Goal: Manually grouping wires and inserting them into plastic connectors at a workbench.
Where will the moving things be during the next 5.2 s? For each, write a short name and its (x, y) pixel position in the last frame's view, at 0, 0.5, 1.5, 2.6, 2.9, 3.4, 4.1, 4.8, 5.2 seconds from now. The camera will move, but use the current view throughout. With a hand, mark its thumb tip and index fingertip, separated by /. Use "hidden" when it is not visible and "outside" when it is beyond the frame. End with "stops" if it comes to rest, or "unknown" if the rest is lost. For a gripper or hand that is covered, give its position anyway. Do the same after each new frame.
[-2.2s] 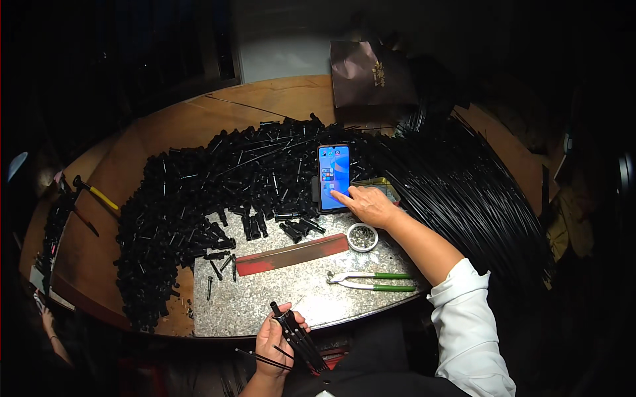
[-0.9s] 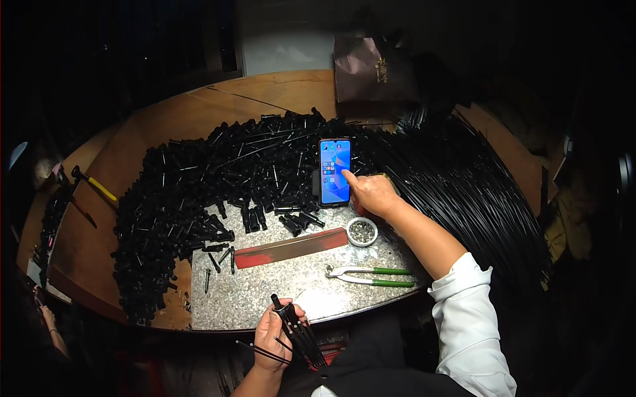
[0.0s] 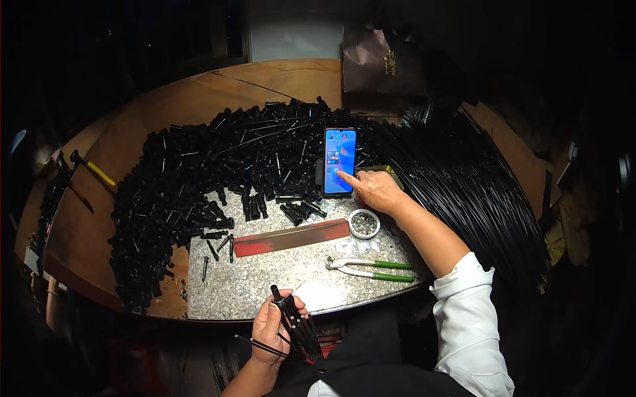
right hand: (360, 187)/(341, 171) (354, 176)/(343, 153) (357, 176)/(356, 152) (351, 183)/(342, 161) (350, 182)/(344, 162) (366, 188)/(354, 170) (368, 198)/(351, 190) stops

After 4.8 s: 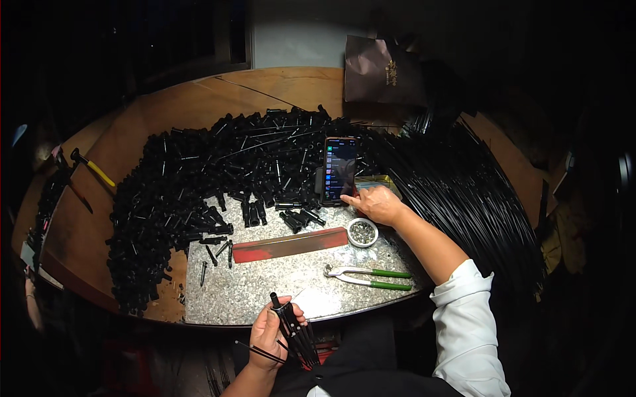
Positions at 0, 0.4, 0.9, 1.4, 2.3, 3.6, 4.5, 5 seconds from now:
right hand: (362, 204)/(344, 195) (364, 206)/(347, 197) (365, 205)/(347, 196) (361, 206)/(342, 197) (358, 188)/(346, 166) (354, 182)/(358, 153) (360, 197)/(354, 177) (359, 198)/(353, 180)

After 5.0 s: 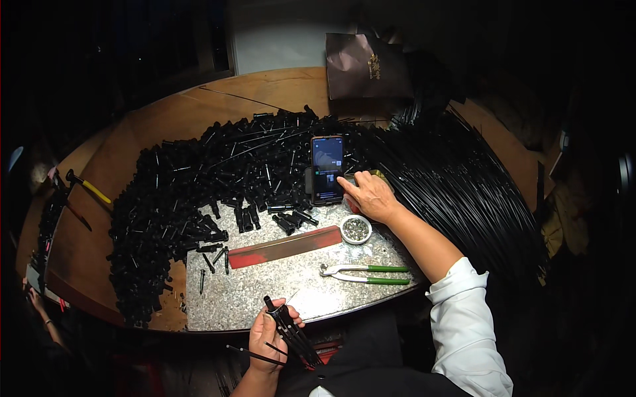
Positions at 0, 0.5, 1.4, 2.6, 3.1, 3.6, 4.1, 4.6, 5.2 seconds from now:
right hand: (350, 196)/(342, 179) (348, 195)/(340, 177) (346, 202)/(336, 184) (344, 201)/(334, 183) (341, 202)/(333, 185) (341, 199)/(331, 184) (336, 199)/(326, 183) unknown

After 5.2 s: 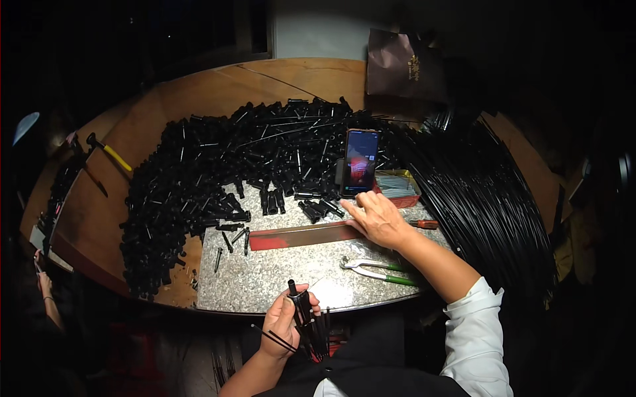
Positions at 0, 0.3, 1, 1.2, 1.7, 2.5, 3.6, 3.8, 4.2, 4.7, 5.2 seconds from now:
black plastic tubular connector: hidden hidden hidden hidden (306, 240) (304, 265) (310, 268) (307, 270) (302, 272) stops
left hand: (286, 297)/(304, 287) (287, 295)/(305, 286) (288, 294)/(307, 285) (289, 295)/(308, 284) (297, 295)/(315, 283) (305, 294)/(324, 286) (304, 298)/(325, 292) (303, 299)/(324, 291) (302, 297)/(314, 281) (303, 298)/(320, 290) (303, 297)/(323, 292)
right hand: (351, 221)/(346, 201) (338, 234)/(333, 216) (303, 215)/(316, 209) (301, 215)/(313, 209) (305, 235)/(303, 237) (310, 256)/(297, 233) (311, 274)/(306, 247) (306, 274)/(304, 247) (296, 276)/(299, 250) (293, 282)/(298, 255) (293, 281)/(302, 254)

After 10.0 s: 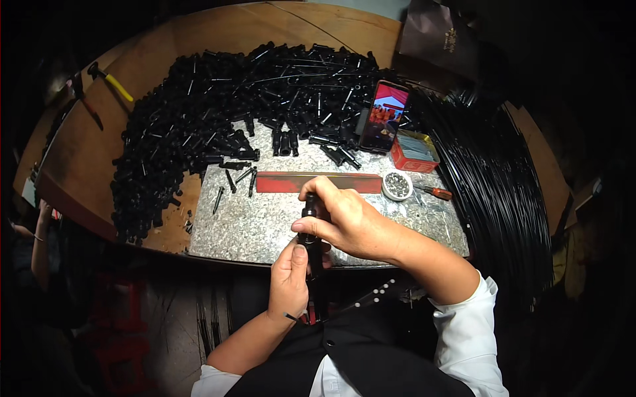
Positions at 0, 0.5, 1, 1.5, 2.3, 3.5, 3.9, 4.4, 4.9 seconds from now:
bundle of black umbrella ribs on a hub: (316, 283) (312, 283) (313, 283) (314, 284) (308, 281) (297, 272) (292, 270) stops
black plastic tubular connector: (310, 217) (305, 220) (303, 221) (302, 223) (310, 220) (285, 223) stops
left hand: (301, 246)/(321, 239) (294, 247)/(309, 236) (297, 245)/(315, 236) (296, 246)/(315, 235) (302, 245)/(323, 236) (287, 255)/(303, 238) (285, 253)/(300, 239) (279, 249)/(297, 229) (289, 251)/(305, 233)
right hand: (299, 226)/(308, 198) (312, 255)/(318, 233) (313, 255)/(319, 236) (317, 256)/(306, 234) (318, 251)/(313, 237) (303, 260)/(305, 270) (302, 257)/(302, 272) (302, 249)/(300, 265) (303, 252)/(302, 270)

